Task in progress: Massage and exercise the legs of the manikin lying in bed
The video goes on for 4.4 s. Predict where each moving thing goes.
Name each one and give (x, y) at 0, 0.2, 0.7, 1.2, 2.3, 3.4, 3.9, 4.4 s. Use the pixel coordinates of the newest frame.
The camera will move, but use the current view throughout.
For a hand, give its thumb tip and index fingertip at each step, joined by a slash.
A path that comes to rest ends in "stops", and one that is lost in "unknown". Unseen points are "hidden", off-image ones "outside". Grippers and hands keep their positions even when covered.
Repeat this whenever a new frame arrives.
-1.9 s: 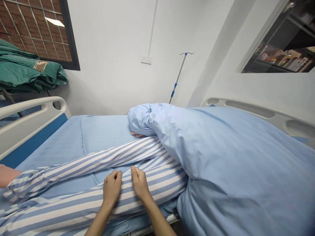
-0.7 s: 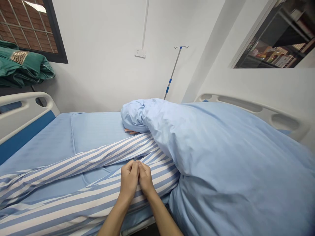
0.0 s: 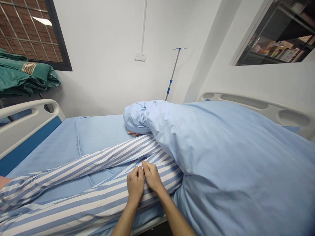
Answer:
manikin leg in striped pajamas: (84, 166) (84, 166) (84, 166) (84, 166) (84, 166) (84, 166) (84, 166) (72, 156)
left hand: (140, 167)/(141, 178) (141, 167)/(142, 176) (149, 158)/(149, 168) (147, 162)/(149, 170) (26, 207)/(25, 214) (25, 208)/(29, 198) (17, 201)/(14, 196) outside
right hand: (143, 163)/(144, 173) (143, 164)/(145, 173) (155, 158)/(156, 169) (157, 153)/(158, 163) (153, 160)/(154, 162) (29, 194)/(31, 175) unknown

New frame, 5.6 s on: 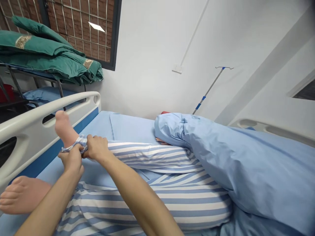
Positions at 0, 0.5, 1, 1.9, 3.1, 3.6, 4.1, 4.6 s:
manikin leg in striped pajamas: (143, 157) (139, 163) (145, 148) (155, 148) (164, 140) (154, 145) (141, 159) (145, 164)
right hand: (83, 153)/(89, 140) (87, 169)/(89, 157) (90, 138)/(94, 127) (94, 136)/(100, 121) (105, 116)/(113, 106) (96, 131)/(105, 118) (91, 164)/(94, 152) (72, 193)/(77, 175)

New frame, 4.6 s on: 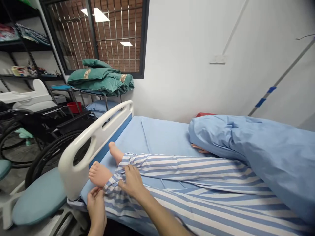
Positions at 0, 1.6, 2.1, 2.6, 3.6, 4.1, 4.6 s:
manikin leg in striped pajamas: (177, 205) (190, 198) (188, 171) (183, 205) (186, 177) (181, 198) (180, 206)
left hand: (105, 189)/(100, 186) (112, 174)/(103, 159) (131, 140)/(114, 114) (111, 185)/(111, 180) (120, 148)/(107, 126) (112, 172)/(108, 165) (114, 185)/(112, 181)
right hand: (122, 181)/(124, 168) (121, 185)/(128, 168) (138, 152)/(145, 137) (120, 199)/(121, 183) (135, 160)/(138, 145) (119, 185)/(122, 170) (122, 194)/(122, 182)

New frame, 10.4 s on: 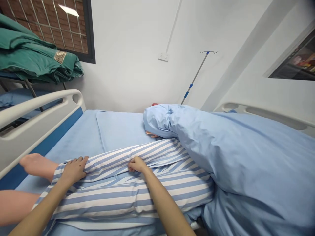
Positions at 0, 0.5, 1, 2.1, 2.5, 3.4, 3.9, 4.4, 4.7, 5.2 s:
manikin leg in striped pajamas: (125, 159) (125, 159) (127, 158) (141, 135) (152, 129) (136, 151) (151, 131) (154, 130) (144, 137) (137, 145)
left hand: (83, 170)/(88, 158) (82, 170)/(87, 159) (86, 170)/(92, 157) (101, 163)/(99, 154) (115, 159)/(112, 151) (76, 163)/(85, 148) (108, 160)/(106, 151) (115, 161)/(112, 152) (94, 162)/(94, 151) (82, 155)/(86, 145)
right hand: (130, 166)/(129, 170) (131, 172)/(130, 174) (130, 177)/(131, 176) (141, 146)/(139, 145) (147, 143)/(145, 140) unknown

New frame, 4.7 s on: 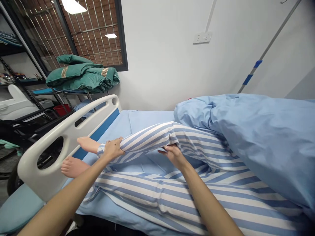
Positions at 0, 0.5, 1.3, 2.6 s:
manikin leg in striped pajamas: (170, 134) (162, 142) (186, 121) (155, 147)
left hand: (123, 151)/(123, 142) (114, 144)/(117, 136) (146, 152)/(142, 143) (114, 150)/(118, 145)
right hand: (165, 147)/(162, 142) (155, 152)/(156, 153) (177, 138)/(175, 130) (154, 151)/(153, 152)

